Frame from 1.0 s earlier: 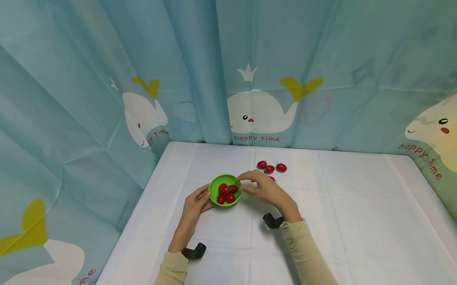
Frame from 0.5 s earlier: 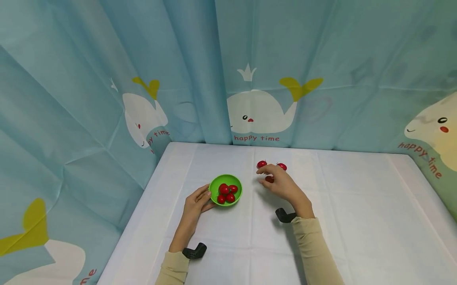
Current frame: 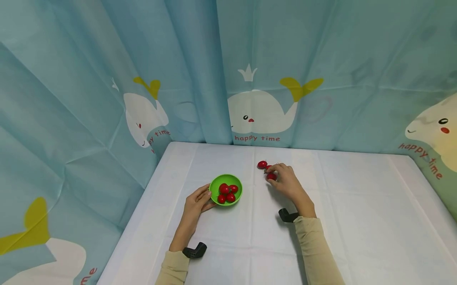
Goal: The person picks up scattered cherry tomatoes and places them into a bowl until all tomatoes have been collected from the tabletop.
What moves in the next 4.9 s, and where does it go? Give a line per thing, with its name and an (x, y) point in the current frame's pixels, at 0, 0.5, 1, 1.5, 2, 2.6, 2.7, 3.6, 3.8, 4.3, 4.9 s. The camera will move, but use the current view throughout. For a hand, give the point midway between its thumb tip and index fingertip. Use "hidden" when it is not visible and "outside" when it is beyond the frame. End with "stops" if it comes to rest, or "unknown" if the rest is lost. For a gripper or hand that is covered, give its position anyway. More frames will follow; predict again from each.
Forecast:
red cherry tomato: (271, 177) (273, 178) (271, 177) (261, 176) (248, 177) (234, 184) (232, 186) (228, 194) (229, 196) hidden hidden
right hand: (268, 177) (270, 180) (270, 179) (259, 178) (246, 178) (231, 185) (230, 188) (225, 199) (225, 201) (235, 191) (270, 169)

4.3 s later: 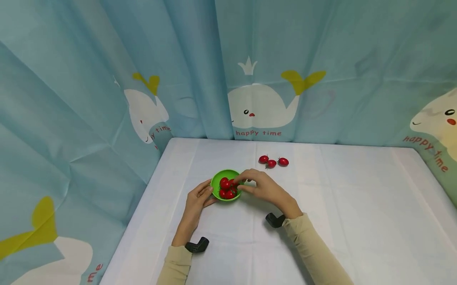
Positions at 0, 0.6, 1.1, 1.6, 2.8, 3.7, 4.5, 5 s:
red cherry tomato: (283, 162) (283, 162) (283, 162) (282, 164) (266, 175) (239, 185) stops
right hand: (236, 187) (271, 165) (285, 162) (285, 165) (269, 176) (240, 186) (238, 183) (250, 168)

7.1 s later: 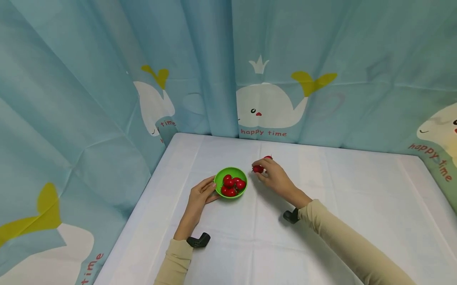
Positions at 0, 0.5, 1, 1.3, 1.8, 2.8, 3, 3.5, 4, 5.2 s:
red cherry tomato: (258, 169) (243, 170) (238, 173) (236, 174) (236, 175) (236, 175) (236, 175) (236, 175) (236, 175) hidden
red cherry tomato: (268, 158) (268, 158) (268, 158) (268, 158) (268, 158) (267, 161) (268, 162) (265, 163) (254, 163) (229, 173)
right hand: (254, 171) (239, 173) (235, 174) (235, 177) (237, 174) (267, 162) (269, 163) (264, 164) (253, 164) (226, 174)

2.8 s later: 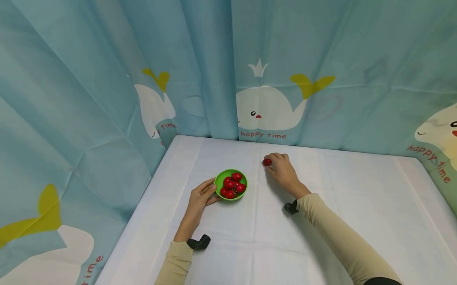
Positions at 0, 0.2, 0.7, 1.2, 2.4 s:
red cherry tomato: (267, 162) (268, 164) (264, 164) (254, 165) (229, 174)
right hand: (267, 163) (268, 165) (264, 165) (252, 166) (226, 175)

